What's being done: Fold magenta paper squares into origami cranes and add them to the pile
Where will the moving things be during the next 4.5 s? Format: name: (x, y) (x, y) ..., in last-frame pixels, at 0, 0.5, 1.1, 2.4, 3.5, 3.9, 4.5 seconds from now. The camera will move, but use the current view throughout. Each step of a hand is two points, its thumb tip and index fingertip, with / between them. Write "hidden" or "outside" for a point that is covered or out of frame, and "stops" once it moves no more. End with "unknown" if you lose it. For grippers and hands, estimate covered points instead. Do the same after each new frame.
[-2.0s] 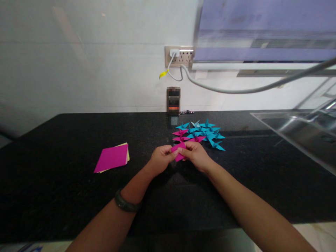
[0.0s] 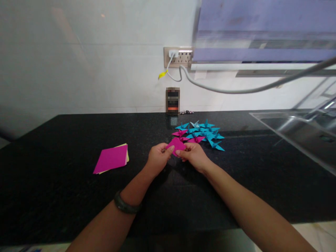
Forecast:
folded magenta origami paper: (176, 146) (178, 141) (179, 145) (171, 139) (180, 151) (177, 147) (174, 150)
left hand: (174, 147)/(172, 152) (178, 151)/(174, 157) (179, 154)/(175, 159) (172, 146)/(170, 154) (181, 157)/(179, 161) (172, 144)/(171, 158) (175, 147)/(175, 149)
right hand: (174, 152)/(178, 153) (176, 149)/(178, 151) (180, 143)/(182, 144) (186, 137)/(186, 142) (178, 147)/(179, 149) (175, 149)/(177, 153) (177, 148)/(181, 147)

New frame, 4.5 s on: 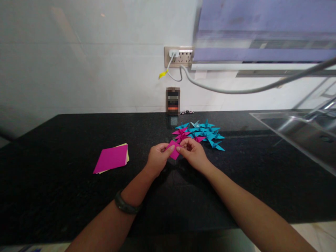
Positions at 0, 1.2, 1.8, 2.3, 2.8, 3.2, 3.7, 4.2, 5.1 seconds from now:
right hand: (177, 148)/(181, 147) (179, 147)/(177, 147) (180, 146)/(176, 145) (178, 149)/(173, 145) (176, 153)/(170, 151) (177, 153)/(171, 150) (179, 149)/(171, 146) (180, 152)/(170, 151) (176, 153)/(176, 148)

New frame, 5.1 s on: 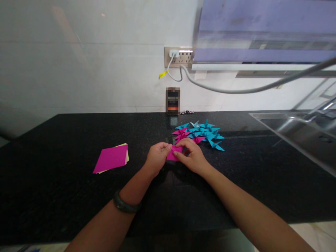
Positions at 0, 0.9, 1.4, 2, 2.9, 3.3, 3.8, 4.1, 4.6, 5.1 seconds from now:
folded magenta origami paper: (174, 153) (177, 152) (176, 153) (173, 151) (174, 152) (179, 151) (173, 147) stops
left hand: (174, 146)/(172, 150) (173, 147)/(175, 149) (173, 147)/(174, 149) (172, 145)/(172, 148) (171, 141)/(172, 152) (177, 150)/(176, 157) (171, 143)/(171, 149) stops
right hand: (176, 153)/(175, 148) (173, 153)/(177, 154) (174, 153)/(179, 154) (174, 152)/(178, 156) (177, 151)/(182, 156) (179, 146)/(183, 151) (178, 149)/(180, 155) (179, 149)/(177, 140) (177, 156)/(172, 149) (178, 153)/(174, 149)

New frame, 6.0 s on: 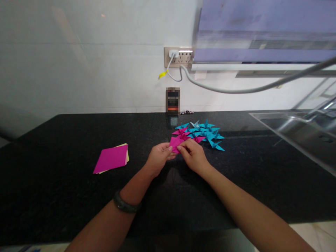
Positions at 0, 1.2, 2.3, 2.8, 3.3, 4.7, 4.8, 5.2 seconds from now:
left hand: (176, 146)/(177, 146) (177, 147)/(177, 148) (177, 148)/(176, 150) (179, 150)/(177, 153) (176, 149)/(174, 155) (173, 146)/(171, 152) (176, 149)/(173, 153) (173, 144)/(174, 146)

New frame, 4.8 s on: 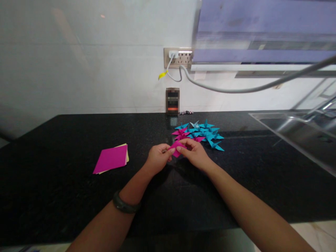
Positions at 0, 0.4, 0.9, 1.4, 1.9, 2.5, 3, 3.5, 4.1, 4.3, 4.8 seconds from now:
left hand: (175, 149)/(173, 153) (173, 144)/(173, 146) (176, 147)/(172, 147) (176, 149)/(174, 149) (175, 148)/(172, 149) (175, 148)/(171, 146) (175, 149)/(172, 149) (176, 148)/(173, 145) (176, 148)/(173, 156) stops
right hand: (177, 148)/(177, 147) (179, 148)/(177, 149) (177, 149)/(176, 149) (178, 148)/(179, 152) (177, 148)/(179, 152) (178, 148)/(179, 152) (177, 147)/(179, 144) (175, 150)/(179, 152) (174, 150)/(177, 156) (173, 152)/(178, 157) (176, 151)/(180, 158)

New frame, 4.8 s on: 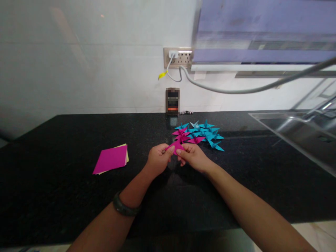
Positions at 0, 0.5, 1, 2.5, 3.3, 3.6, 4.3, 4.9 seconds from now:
folded magenta origami paper: (176, 147) (178, 153) (179, 152) (178, 158) (177, 158) (177, 157) stops
left hand: (175, 147)/(171, 157) (177, 149)/(175, 154) (178, 151)/(177, 149) (176, 148)/(176, 153) (177, 149)/(175, 154) (177, 149)/(175, 152) stops
right hand: (176, 151)/(180, 158) (177, 148)/(177, 144) (178, 147)/(179, 145) (179, 154)/(178, 156) (178, 151)/(179, 156) (176, 150)/(179, 152) (176, 150)/(183, 159) (176, 150)/(182, 158)

